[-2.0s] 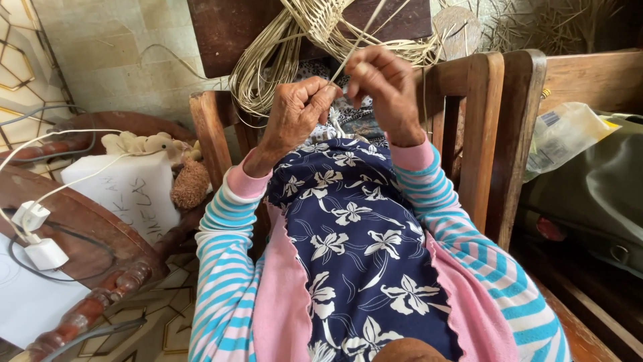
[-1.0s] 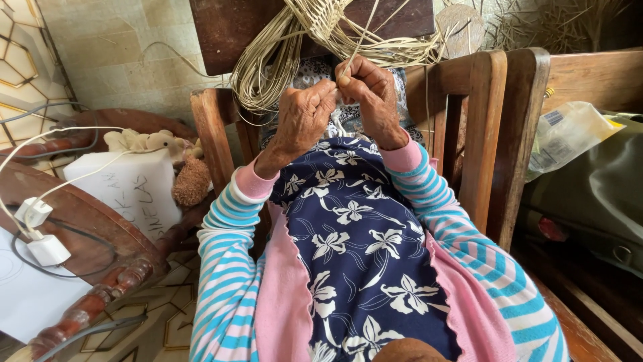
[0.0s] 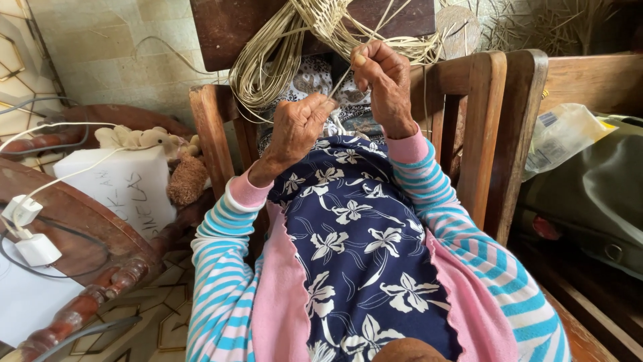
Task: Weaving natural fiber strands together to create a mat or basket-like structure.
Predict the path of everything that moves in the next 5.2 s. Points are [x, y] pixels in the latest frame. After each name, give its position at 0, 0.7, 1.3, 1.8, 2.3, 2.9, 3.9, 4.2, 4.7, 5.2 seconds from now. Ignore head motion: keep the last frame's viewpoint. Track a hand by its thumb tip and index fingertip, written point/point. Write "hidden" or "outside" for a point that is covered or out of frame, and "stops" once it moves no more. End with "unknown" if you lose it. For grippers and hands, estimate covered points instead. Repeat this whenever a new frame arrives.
single long straw strand: [344, 78] [350, 55] [365, 44] [368, 43] [372, 42] [376, 46] [370, 84] [372, 97] [371, 92] [355, 104]
left hand: [333, 103]/[326, 118] [329, 83]/[333, 95] [341, 85]/[342, 100] [340, 90]/[343, 100] [340, 92]/[343, 102] [346, 97]/[350, 106] [344, 122]/[345, 127] [339, 138]/[341, 144] [300, 172]/[305, 173] [314, 131]/[314, 138]
right hand: [357, 57]/[357, 63] [336, 78]/[338, 82] [346, 77]/[349, 81] [346, 81]/[349, 86] [351, 79]/[354, 82] [359, 74]/[360, 78] [393, 49]/[396, 58] [425, 23]/[426, 33] outside [440, 95]/[429, 72]

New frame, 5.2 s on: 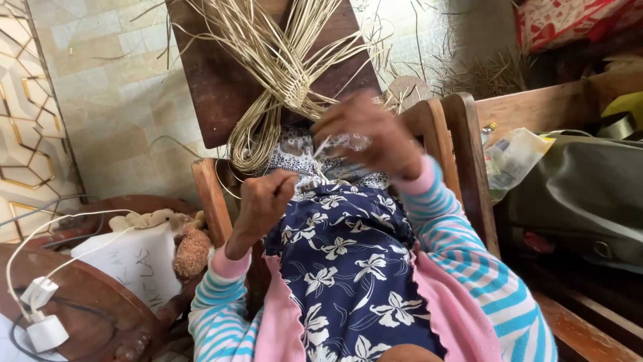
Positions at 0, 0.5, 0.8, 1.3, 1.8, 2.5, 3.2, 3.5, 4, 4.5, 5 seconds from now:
single long straw strand: [320, 151] [297, 163] [298, 154] [299, 144] [303, 118] [306, 131] [299, 133] [366, 116] [284, 150] [288, 142] [307, 140]
left hand: [291, 176]/[293, 182] [293, 169]/[293, 173] [291, 169]/[293, 176] [231, 207]/[239, 203] [288, 159]/[295, 155] [269, 139]/[281, 138] [284, 138]/[282, 143] [302, 150]/[302, 138] [352, 287]/[393, 296] [348, 231]/[365, 225] [298, 147]/[297, 154]
right hand: [363, 127]/[352, 114] [292, 162]/[302, 163] [302, 136]/[307, 142] [397, 50]/[396, 61] [318, 121]/[298, 124] [334, 130]/[335, 135] [311, 120]/[317, 122] [304, 125]/[306, 131] [296, 144]/[295, 145] [306, 135]/[304, 135] [312, 137]/[311, 141]

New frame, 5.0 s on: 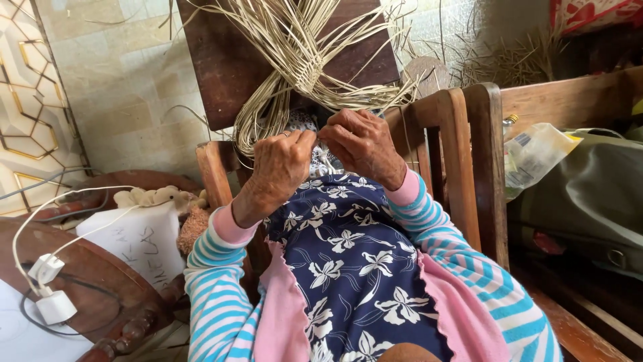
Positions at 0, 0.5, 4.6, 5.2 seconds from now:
single long straw strand: [318, 136] [313, 140] hidden [303, 76]
left hand: [307, 141]/[306, 148] [303, 146]/[302, 152] [309, 88]/[292, 62] [292, 86]/[287, 96]
right hand: [324, 135]/[322, 138] [318, 138]/[317, 140] [298, 87]/[300, 92] [316, 58]/[316, 67]

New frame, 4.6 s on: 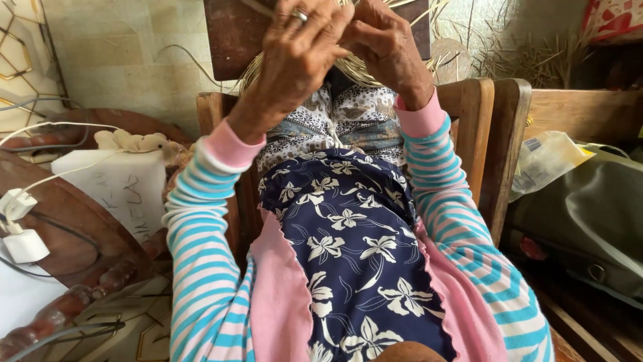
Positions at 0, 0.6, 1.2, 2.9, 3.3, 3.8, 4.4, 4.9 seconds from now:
partly woven straw piece: [347, 62] [347, 62] [336, 12] [321, 26] [307, 30] [313, 19] [322, 29] [324, 36]
left hand: [351, 37]/outside [324, 34]/[317, 44] [312, 26]/[304, 34] [297, 47]/[302, 59] [312, 45]/[306, 55] [315, 54]/[312, 64] [309, 55]/[312, 62] [303, 58]/[310, 69]
right hand: [343, 31]/[343, 38] [359, 3]/[357, 15] [343, 8]/[346, 11] unknown

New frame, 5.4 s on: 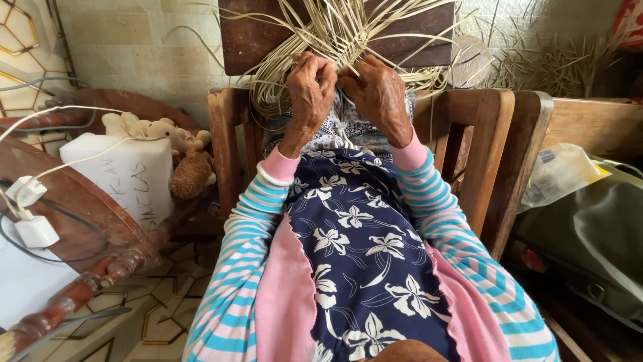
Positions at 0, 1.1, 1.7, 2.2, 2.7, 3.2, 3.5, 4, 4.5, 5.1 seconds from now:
left hand: [325, 65]/[324, 80] [334, 58]/[328, 56] [331, 53]/[327, 58] [326, 59]/[325, 71] [326, 64]/[326, 77] [335, 58]/[332, 67] [335, 53]/[331, 53] [333, 53]/[327, 48] [329, 56]/[329, 54] [329, 55]/[326, 67]
right hand: [342, 76]/[350, 79] [331, 56]/[328, 47] [334, 74]/[337, 68] [343, 71]/[345, 68] [342, 68]/[348, 71] [328, 59]/[333, 68] [334, 49]/[348, 51] [332, 47]/[338, 44] [333, 58]/[338, 50] [351, 58]/[363, 59]

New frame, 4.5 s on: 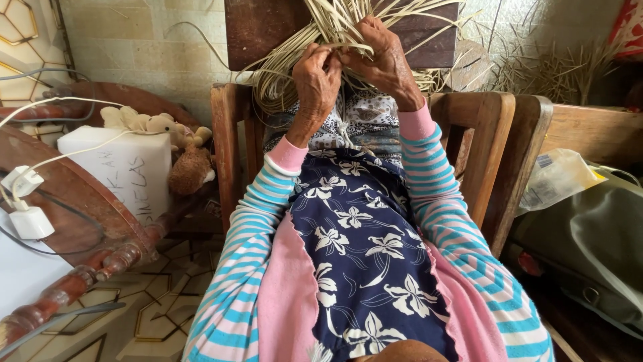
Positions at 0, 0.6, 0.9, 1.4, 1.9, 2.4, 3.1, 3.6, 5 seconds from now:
partly woven straw piece: [344, 42] [351, 47] [353, 50] [351, 49] [347, 42] [345, 41] [352, 48] [355, 48] [348, 47]
left hand: [334, 53]/[334, 51] [333, 51]/[330, 64] [336, 48]/[332, 59] [337, 54]/[338, 57] [341, 47]/[337, 42] [340, 49]/[336, 47] [333, 47]/[332, 59] [337, 49]/[337, 54] [346, 45]/[340, 42]
right hand: [338, 53]/[344, 46] [357, 54]/[368, 55] [348, 70]/[350, 67] [349, 58]/[352, 66] [345, 47]/[351, 41] [334, 56]/[349, 45] [359, 59]/[364, 61] [346, 64]/[348, 74] [360, 47]/[368, 34]

